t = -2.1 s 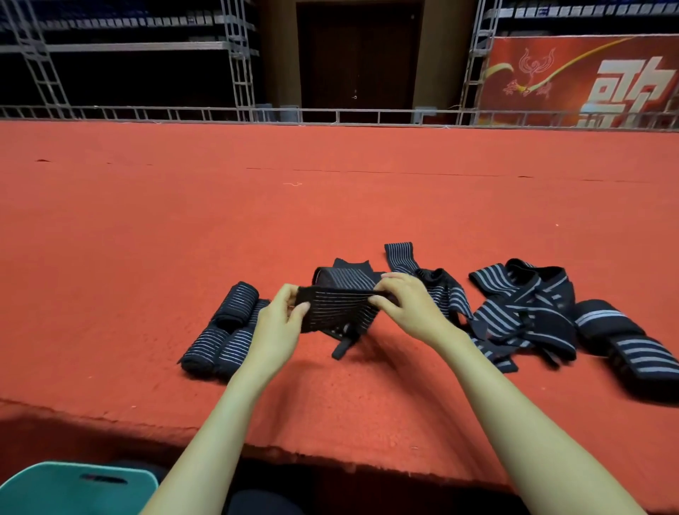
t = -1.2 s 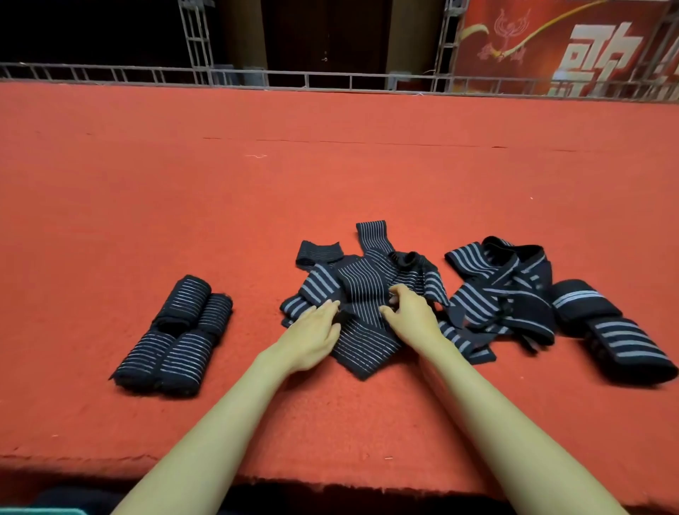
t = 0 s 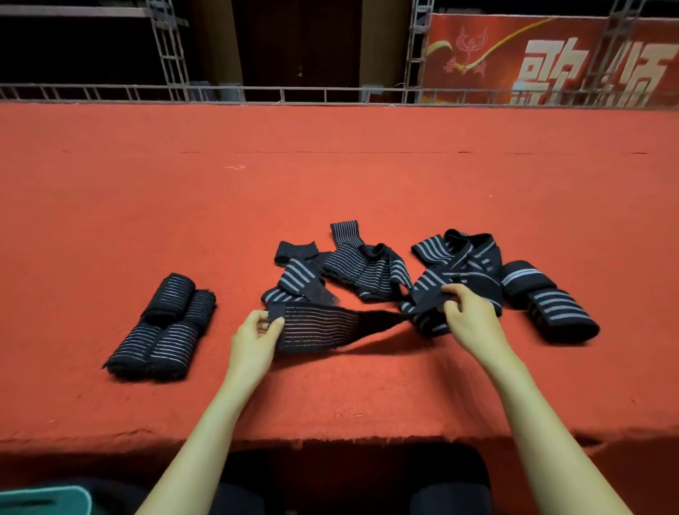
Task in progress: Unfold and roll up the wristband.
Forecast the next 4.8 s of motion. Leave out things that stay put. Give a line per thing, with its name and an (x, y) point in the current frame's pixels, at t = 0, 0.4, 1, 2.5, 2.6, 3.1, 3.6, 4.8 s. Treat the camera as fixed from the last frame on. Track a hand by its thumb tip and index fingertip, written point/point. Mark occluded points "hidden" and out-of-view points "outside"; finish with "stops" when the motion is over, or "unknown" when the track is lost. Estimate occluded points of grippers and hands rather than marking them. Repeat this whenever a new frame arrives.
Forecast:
thin-striped black wristband: (350, 325) (358, 360) (374, 374) (362, 375) (362, 375) (362, 375) (362, 375) hidden
thin-striped wristband with black patch: (359, 270) (359, 270) (359, 270) (347, 246) (341, 241) (345, 242) (351, 305) (378, 383)
left hand: (281, 320)/(280, 321) (258, 351)/(255, 346) (283, 366)/(291, 341) (314, 242)/(317, 252) (313, 236)/(317, 247) (315, 234)/(325, 244) (283, 288)/(296, 297) (274, 365)/(267, 333)
right hand: (450, 304)/(439, 290) (435, 324)/(448, 330) (445, 348)/(451, 337) (365, 278)/(369, 268) (365, 279)/(369, 270) (350, 283)/(348, 266) (385, 321)/(388, 317) (480, 361)/(504, 343)

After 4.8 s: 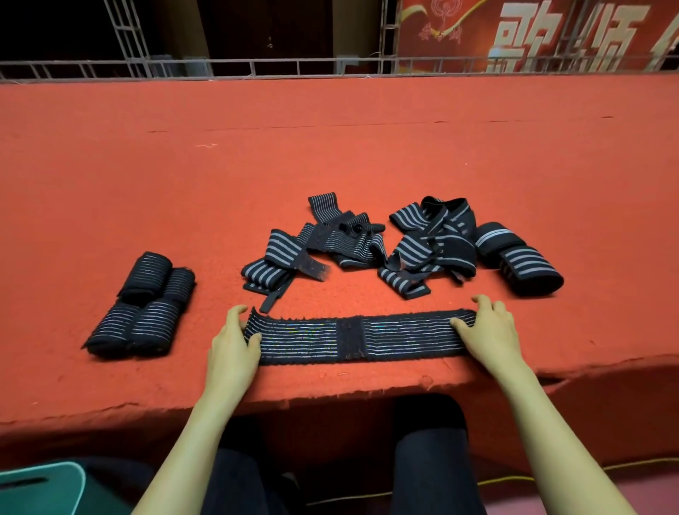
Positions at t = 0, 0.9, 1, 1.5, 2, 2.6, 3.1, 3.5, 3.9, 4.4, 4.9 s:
thin-striped wristband with black patch: (355, 339) (353, 337) (354, 337) (354, 338) (363, 337) (365, 335) (375, 334) (378, 332) (384, 331) (387, 331) (391, 330)
left hand: (256, 334)/(247, 305) (246, 332)/(241, 319) (246, 331)/(240, 319) (251, 335)/(238, 323) (251, 331)/(233, 330) (257, 344)/(254, 341) (262, 354)/(261, 343) (268, 346)/(261, 334) (285, 349)/(280, 342) (285, 353)/(291, 347) (289, 344)/(279, 325)
right hand: (454, 317)/(476, 299) (473, 313)/(474, 300) (472, 314)/(474, 302) (422, 321)/(423, 312) (275, 350)/(268, 330) (274, 353)/(269, 329) (304, 361)/(300, 328) (303, 359)/(300, 328) (304, 358)/(301, 327) (303, 358)/(300, 328) (319, 360)/(316, 329)

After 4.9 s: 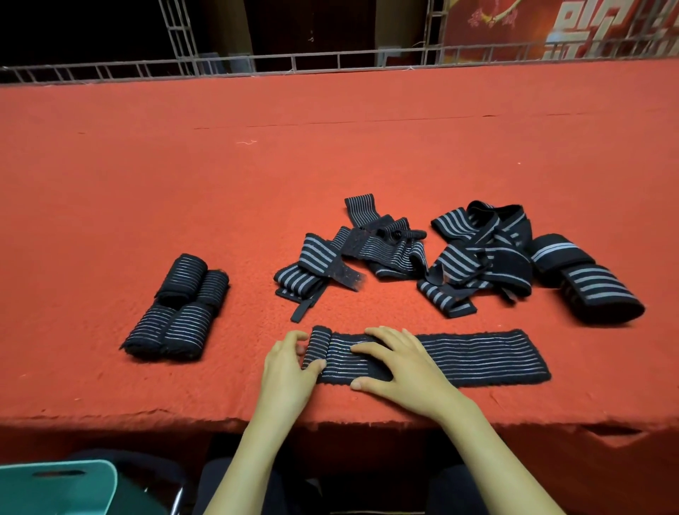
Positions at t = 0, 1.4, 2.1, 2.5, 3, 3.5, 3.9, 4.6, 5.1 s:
thin-striped wristband with black patch: (435, 356) (463, 356) (470, 356) (455, 357) (320, 361) (349, 360) (352, 360) (371, 357) (385, 355)
left hand: (321, 358)/(312, 337) (353, 356)/(346, 335) (377, 364)/(378, 340) (365, 358)/(354, 331) (290, 357)/(282, 343) (327, 358)/(312, 344) (322, 370)/(340, 350) (355, 358)/(350, 332) (363, 357)/(377, 344)
right hand: (353, 382)/(350, 343) (391, 383)/(387, 349) (394, 385)/(393, 352) (375, 388)/(378, 350) (310, 389)/(324, 358) (357, 384)/(367, 359) (360, 384)/(367, 359) (383, 380)/(390, 356) (398, 379)/(405, 351)

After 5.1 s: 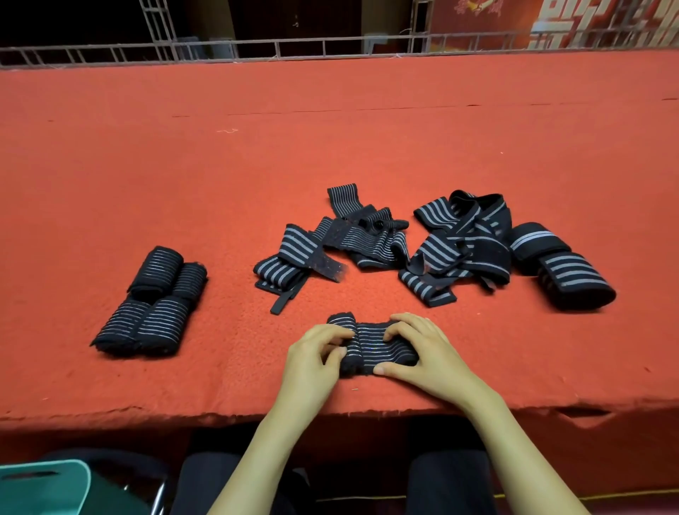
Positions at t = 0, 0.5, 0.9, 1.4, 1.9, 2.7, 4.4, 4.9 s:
thin-striped wristband with black patch: (364, 346) (362, 342) (296, 346) (321, 342) (323, 340) (354, 334) (215, 310) (204, 316)
left hand: (341, 349)/(355, 335) (350, 342)/(334, 316) (279, 343)/(267, 327) (316, 343)/(322, 341) (323, 340)/(307, 327) (348, 334)/(329, 293) unknown
right hand: (376, 369)/(384, 341) (374, 369)/(380, 341) (313, 367)/(316, 341) (328, 365)/(332, 337) (345, 346)/(342, 336) (364, 334)/(364, 298) (211, 311)/(219, 291) (197, 315)/(212, 292)

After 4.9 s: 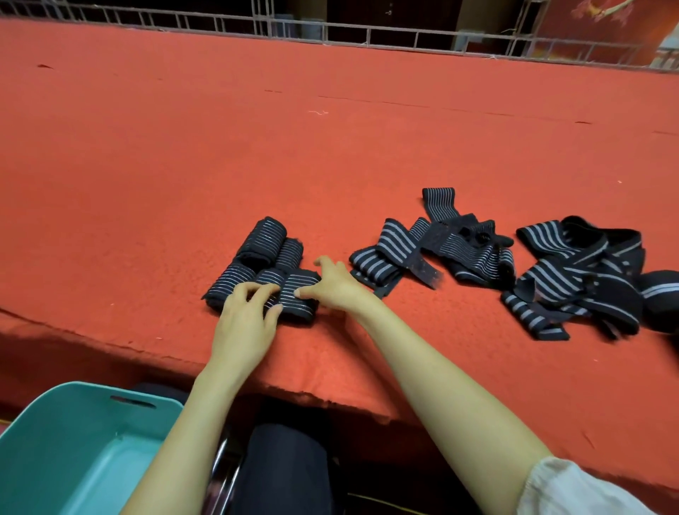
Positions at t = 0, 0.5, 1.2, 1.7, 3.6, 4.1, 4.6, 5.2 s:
wide-striped wristband with Velcro tab: (388, 254) (388, 254) (396, 250) (406, 258) (421, 323) (496, 346) (502, 375) (506, 381)
left hand: (276, 303)/(274, 284) (288, 310)/(290, 292) (396, 285)/(388, 258) (393, 282)/(386, 244) (334, 296)/(327, 289) (352, 325)/(338, 310) (358, 335)/(339, 325) (366, 367)/(355, 305)
right hand: (297, 293)/(310, 273) (323, 293)/(323, 265) (409, 270)/(431, 249) (424, 294)/(424, 279) (493, 343)/(504, 342) (575, 313)/(620, 331) (518, 349)/(520, 337) (511, 372)/(503, 348)

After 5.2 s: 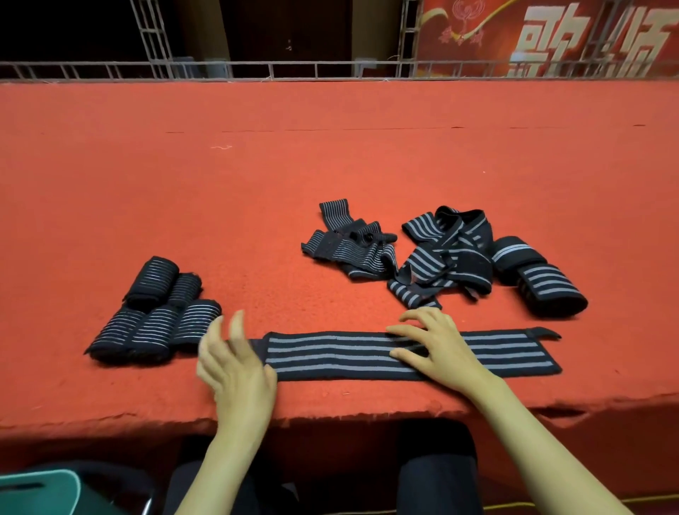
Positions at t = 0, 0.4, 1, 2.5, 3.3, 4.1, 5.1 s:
wide-striped wristband with black patch: (429, 265) (429, 265) (436, 262) (426, 262) (448, 266) (406, 252) (384, 280)
left hand: (266, 377)/(241, 321) (371, 339)/(373, 332) (434, 280)/(422, 261) (408, 254)/(414, 256) (352, 252)/(347, 260) (383, 249)/(386, 243) (322, 311)/(311, 257)
right hand: (389, 347)/(387, 329) (410, 331)/(406, 326) (438, 279)/(443, 259) (430, 282)/(441, 246) (468, 267)/(466, 273) (433, 257)/(431, 230) (438, 266)/(442, 257)

